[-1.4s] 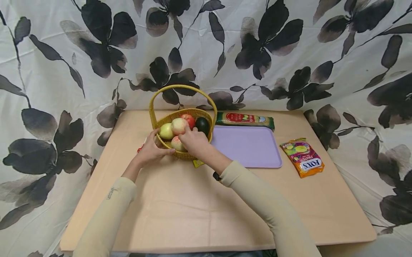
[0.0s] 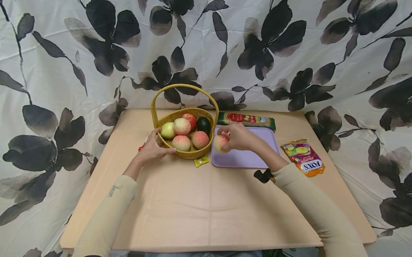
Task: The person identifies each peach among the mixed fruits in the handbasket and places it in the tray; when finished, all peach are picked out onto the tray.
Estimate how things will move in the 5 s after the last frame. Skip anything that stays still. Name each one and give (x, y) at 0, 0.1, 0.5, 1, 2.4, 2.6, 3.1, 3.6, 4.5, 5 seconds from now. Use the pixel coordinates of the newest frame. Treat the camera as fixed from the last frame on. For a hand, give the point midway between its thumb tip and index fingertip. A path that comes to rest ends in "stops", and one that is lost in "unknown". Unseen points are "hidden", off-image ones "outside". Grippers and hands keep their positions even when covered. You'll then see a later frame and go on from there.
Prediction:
pink and yellow peach: (221, 143) (223, 146) (222, 156) (218, 156) stops
pink and yellow peach: (182, 126) (182, 126) (182, 126) (182, 126) (182, 126) (182, 126) (181, 128) (181, 129) (186, 126) (204, 134)
right hand: (218, 144) (220, 147) (220, 156) (216, 155) (191, 124) (183, 123) (181, 128) (180, 128) (183, 127) (202, 134)

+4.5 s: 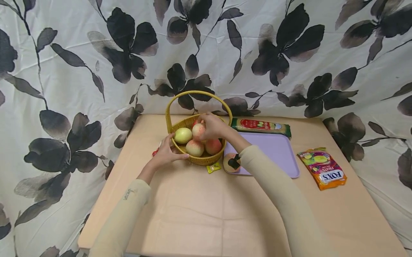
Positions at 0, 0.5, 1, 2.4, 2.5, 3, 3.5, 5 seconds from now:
pink and yellow peach: (200, 131) (217, 139) (248, 149) (249, 164) stops
right hand: (196, 132) (215, 139) (245, 148) (246, 164) (246, 164) (246, 165) (236, 148) (190, 148)

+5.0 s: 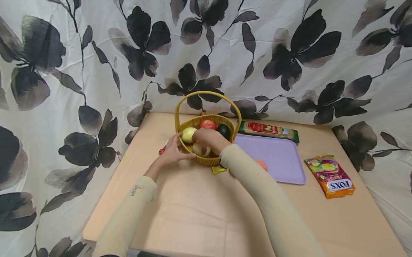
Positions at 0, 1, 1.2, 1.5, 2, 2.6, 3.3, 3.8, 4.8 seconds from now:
pink and yellow peach: (201, 148) (205, 141) (211, 139) (228, 142) (266, 143) (279, 167) stops
right hand: (198, 148) (203, 139) (209, 139) (228, 143) (264, 147) (277, 167) (274, 169) (275, 168) (266, 156)

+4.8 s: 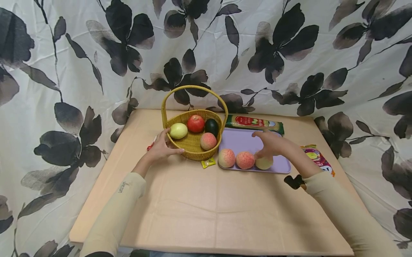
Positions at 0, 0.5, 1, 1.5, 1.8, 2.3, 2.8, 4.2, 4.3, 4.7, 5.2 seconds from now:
pink and yellow peach: (208, 141) (208, 141) (208, 141) (208, 142) (208, 142) (208, 142) (212, 135) (285, 160) (284, 161) stops
right hand: (252, 148) (211, 135) (197, 136) (204, 140) (206, 141) (205, 141) (210, 134) (282, 160) (282, 161) stops

